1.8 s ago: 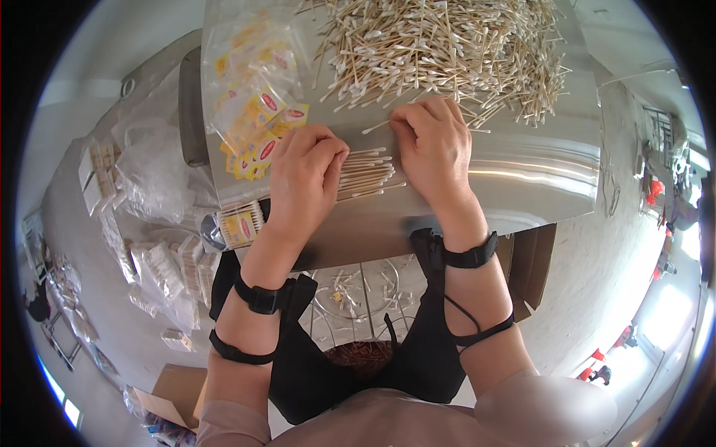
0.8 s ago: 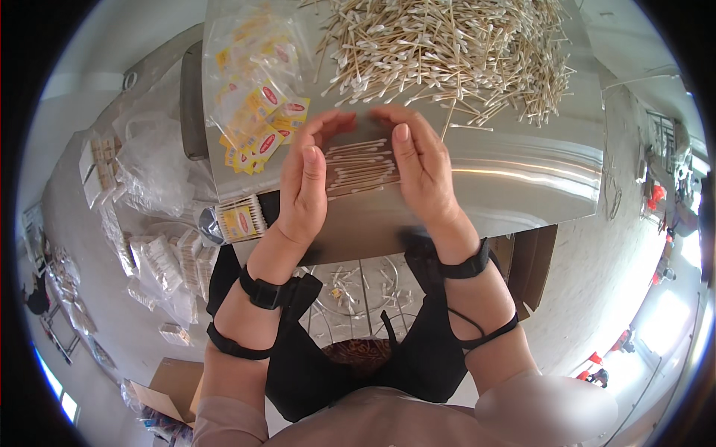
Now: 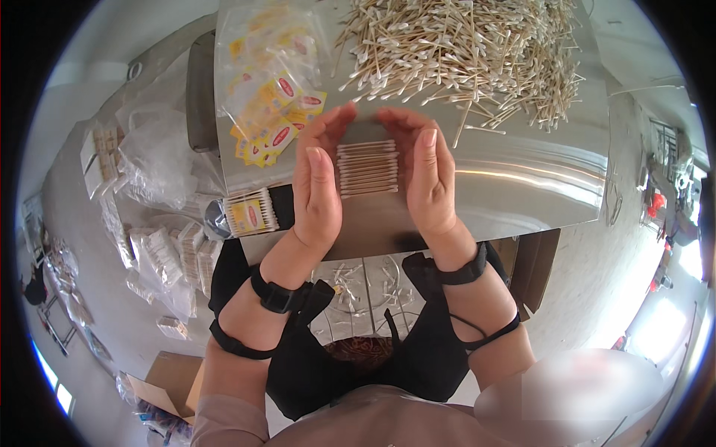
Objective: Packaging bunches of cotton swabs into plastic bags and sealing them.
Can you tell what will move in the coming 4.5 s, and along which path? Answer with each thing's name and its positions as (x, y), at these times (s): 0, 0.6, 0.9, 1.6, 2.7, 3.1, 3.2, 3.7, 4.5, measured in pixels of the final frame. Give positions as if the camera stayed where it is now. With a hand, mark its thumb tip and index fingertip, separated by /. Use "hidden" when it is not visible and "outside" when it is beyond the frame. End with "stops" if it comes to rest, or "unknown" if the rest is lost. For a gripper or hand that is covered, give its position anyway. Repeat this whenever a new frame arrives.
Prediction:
left hand: (309, 151)/(338, 111) (389, 195)/(378, 135) (347, 173)/(347, 107) (331, 164)/(350, 105) unknown
right hand: (420, 131)/(384, 114) (443, 130)/(402, 115) (403, 146)/(381, 121) (409, 163)/(400, 180) (392, 173)/(381, 171) (386, 168)/(383, 169) (385, 168)/(381, 167) (386, 159)/(379, 153) (384, 145)/(379, 140)

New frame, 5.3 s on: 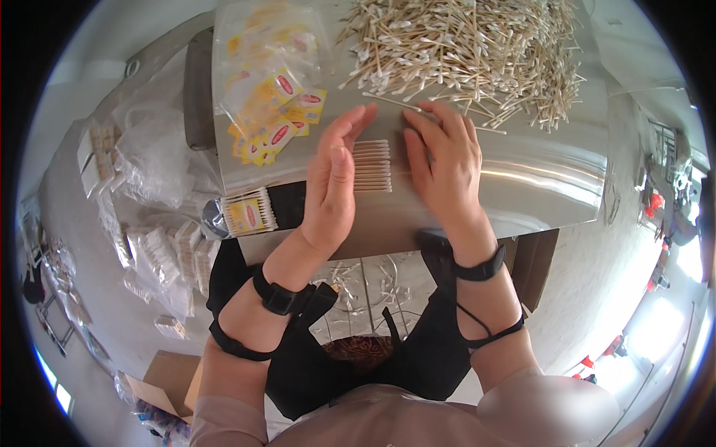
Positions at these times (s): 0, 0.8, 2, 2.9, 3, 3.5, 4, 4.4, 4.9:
first bunch of cotton swabs: (368, 167) hidden hidden (296, 184) (298, 185) (293, 184) (278, 189) (276, 189) (268, 191)
left hand: (339, 147)/(362, 107) (390, 170)/(365, 118) (253, 182)/(241, 146) (256, 182)/(238, 148) (246, 185)/(234, 147) (190, 198)/(220, 148) (185, 205)/(216, 151) (188, 201)/(221, 147) (191, 196)/(222, 145)
right hand: (409, 138)/(407, 118) (379, 166)/(375, 123) unknown

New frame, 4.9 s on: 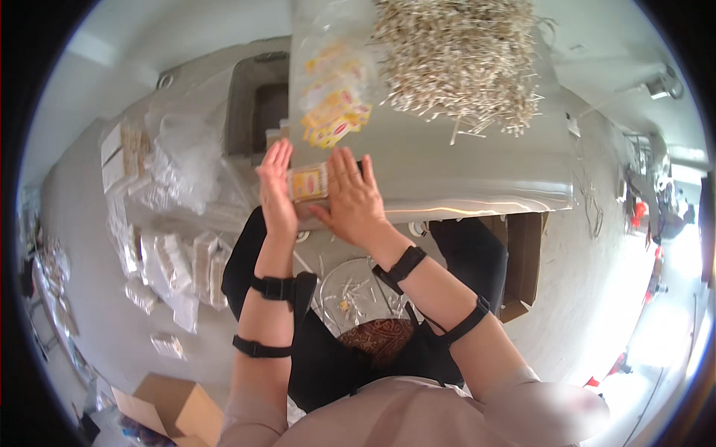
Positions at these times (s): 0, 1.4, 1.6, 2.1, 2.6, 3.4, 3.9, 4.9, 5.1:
second bunch of cotton swabs: hidden (413, 141) (411, 142) (403, 148) (402, 152) (402, 159) (403, 160) (414, 168) (405, 168)
left hand: (258, 168)/(280, 141) (401, 138)/(410, 118) (400, 142)/(408, 123) (385, 157)/(396, 146) unknown
right hand: (317, 203)/(337, 156) (445, 131)/(438, 118) (440, 133)/(436, 125) (441, 131)/(442, 126) (415, 146)/(417, 141) (416, 152)/(418, 148) (419, 153)/(421, 150) (439, 143)/(438, 134) (424, 145)/(425, 140)

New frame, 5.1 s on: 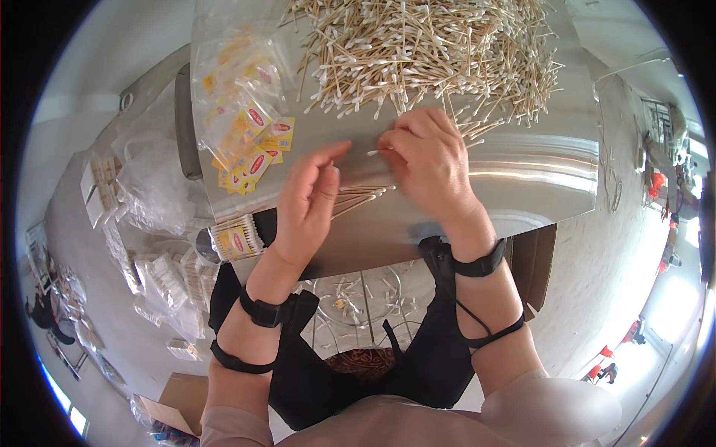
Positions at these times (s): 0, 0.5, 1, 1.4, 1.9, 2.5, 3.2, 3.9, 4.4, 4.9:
second bunch of cotton swabs: (356, 198) (363, 193) (368, 191) (363, 191) (362, 192) (354, 194) (354, 194) (354, 194) (359, 190) (350, 190)
left hand: (341, 176)/(347, 154) (344, 185)/(351, 162) (351, 184)/(359, 159) (350, 185)/(359, 160) (344, 178)/(353, 159) (321, 162)/(330, 144) (324, 167)/(335, 147) (332, 166)/(342, 148) (338, 170)/(349, 148) (329, 166)/(340, 141)
right hand: (388, 152)/(388, 146) (423, 144)/(423, 135) (403, 162)/(405, 157) (423, 167)/(423, 164) (409, 152)/(405, 143) (372, 166)/(377, 157) (422, 140)/(421, 135) (432, 132)/(431, 125) (443, 132)/(442, 126) (413, 148)/(415, 140)

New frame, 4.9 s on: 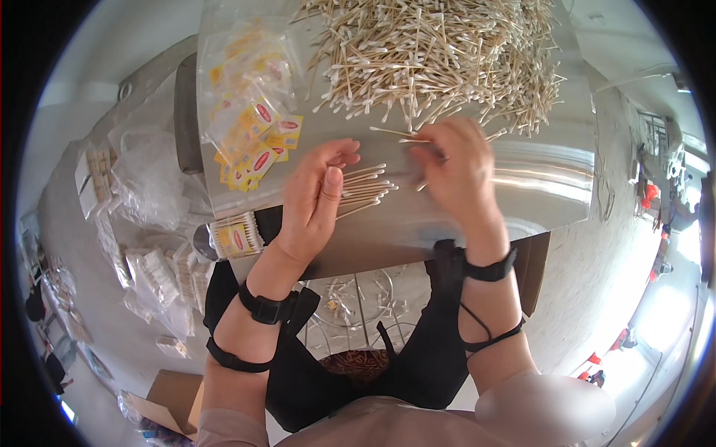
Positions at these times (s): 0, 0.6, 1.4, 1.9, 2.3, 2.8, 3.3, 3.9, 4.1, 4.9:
left hand: (339, 165)/(350, 141) (320, 161)/(334, 137) (316, 145)/(333, 121) (345, 165)/(357, 150) (305, 159)/(331, 134) (365, 203)/(342, 132) (360, 200)/(351, 141) (318, 175)/(334, 133) (331, 180)/(339, 132) (310, 170)/(328, 130)
right hand: (420, 152)/(422, 144) (388, 159)/(390, 153) (376, 153)/(380, 131) (394, 154)/(389, 149) (384, 159)/(378, 147) (423, 140)/(391, 129) (420, 145)/(388, 132) (386, 150)/(379, 131) (443, 160)/(435, 143) (364, 152)/(367, 147)

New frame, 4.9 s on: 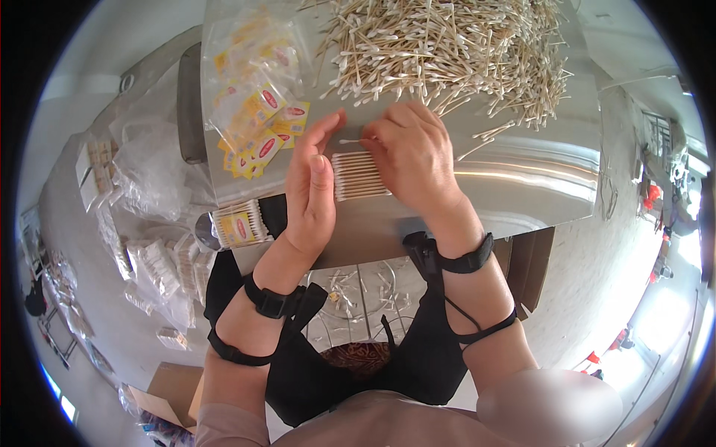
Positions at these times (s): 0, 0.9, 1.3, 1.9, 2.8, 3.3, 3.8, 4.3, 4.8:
second bunch of cotton swabs: (358, 175) (346, 185) (346, 181) (355, 175) (360, 177) stops
left hand: (315, 157)/(332, 118) (332, 163)/(341, 118) (315, 164)/(334, 121) (327, 162)/(348, 117) unknown
right hand: (369, 141)/(372, 136) (427, 145)/(411, 117) (393, 155)/(373, 123) (395, 177)/(389, 190) (392, 178)/(391, 188) (389, 171)/(388, 180) (389, 164)/(384, 166) (391, 160)/(384, 161) (380, 154)/(379, 152)

